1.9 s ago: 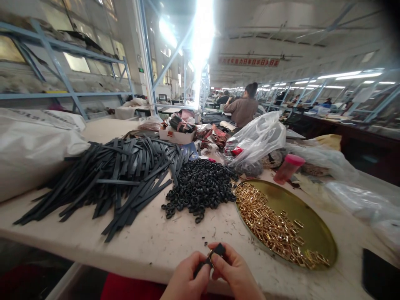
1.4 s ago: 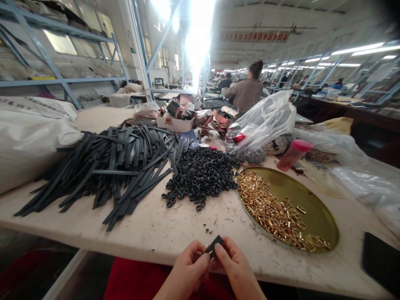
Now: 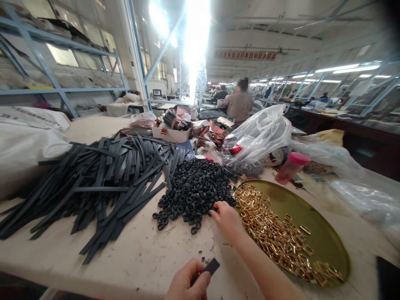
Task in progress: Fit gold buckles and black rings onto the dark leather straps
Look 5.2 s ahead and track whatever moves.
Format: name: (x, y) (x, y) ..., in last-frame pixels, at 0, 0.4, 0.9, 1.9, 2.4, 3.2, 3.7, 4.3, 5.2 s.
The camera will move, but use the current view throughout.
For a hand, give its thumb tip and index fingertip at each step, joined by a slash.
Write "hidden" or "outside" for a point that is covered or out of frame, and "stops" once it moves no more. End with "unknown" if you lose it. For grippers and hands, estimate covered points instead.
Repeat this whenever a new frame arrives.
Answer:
dark leather strap: (209, 269) (203, 261) (208, 264) (206, 283) (206, 296) (211, 299) outside outside outside
gold buckle: hidden hidden hidden hidden (209, 293) (226, 282) hidden hidden hidden
small black ring: hidden (225, 219) (220, 251) (217, 277) (215, 293) (213, 298) hidden hidden hidden
left hand: (210, 273)/(206, 281) (203, 264)/(200, 273) (208, 267)/(209, 277) (215, 282)/(216, 294) (208, 295)/(205, 280) outside outside outside outside
right hand: (216, 211)/(215, 211) (225, 220)/(226, 226) (218, 256)/(213, 256) (221, 277)/(217, 269) (228, 284)/(214, 291) (216, 284)/(218, 281) outside outside outside

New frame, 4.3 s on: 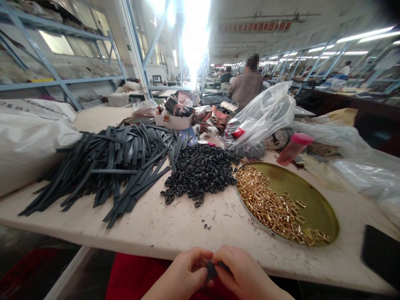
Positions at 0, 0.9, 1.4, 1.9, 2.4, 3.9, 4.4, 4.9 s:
dark leather strap: (211, 270) (214, 263) (213, 262) (213, 265) (213, 256) hidden hidden (194, 228)
small black ring: hidden hidden hidden (214, 265) (214, 256) hidden hidden (214, 225)
bunch of dark leather straps: (134, 193) (134, 193) (134, 193) (134, 193) (134, 193) (137, 196) (140, 200) (141, 200)
left hand: (208, 275)/(216, 261) (209, 267)/(209, 278) (207, 264)/(209, 283) (208, 276)/(209, 289) (211, 260)/(213, 277) (140, 188)/(135, 184) (139, 180)/(137, 175) unknown
right hand: (219, 268)/(215, 273) (218, 262)/(214, 265) (219, 261)/(215, 264) (220, 263)/(214, 257) (219, 255)/(213, 252) unknown

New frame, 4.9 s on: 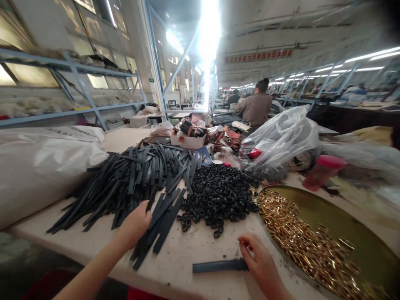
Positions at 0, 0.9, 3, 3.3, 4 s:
dark leather strap: hidden (224, 284) hidden (253, 278) (240, 271)
gold buckle: hidden hidden hidden (285, 234) (253, 277)
right hand: (239, 243)/(235, 242) (243, 252)/(242, 249) (295, 234)/(294, 237) (286, 238)/(289, 245) (255, 281)/(257, 298)

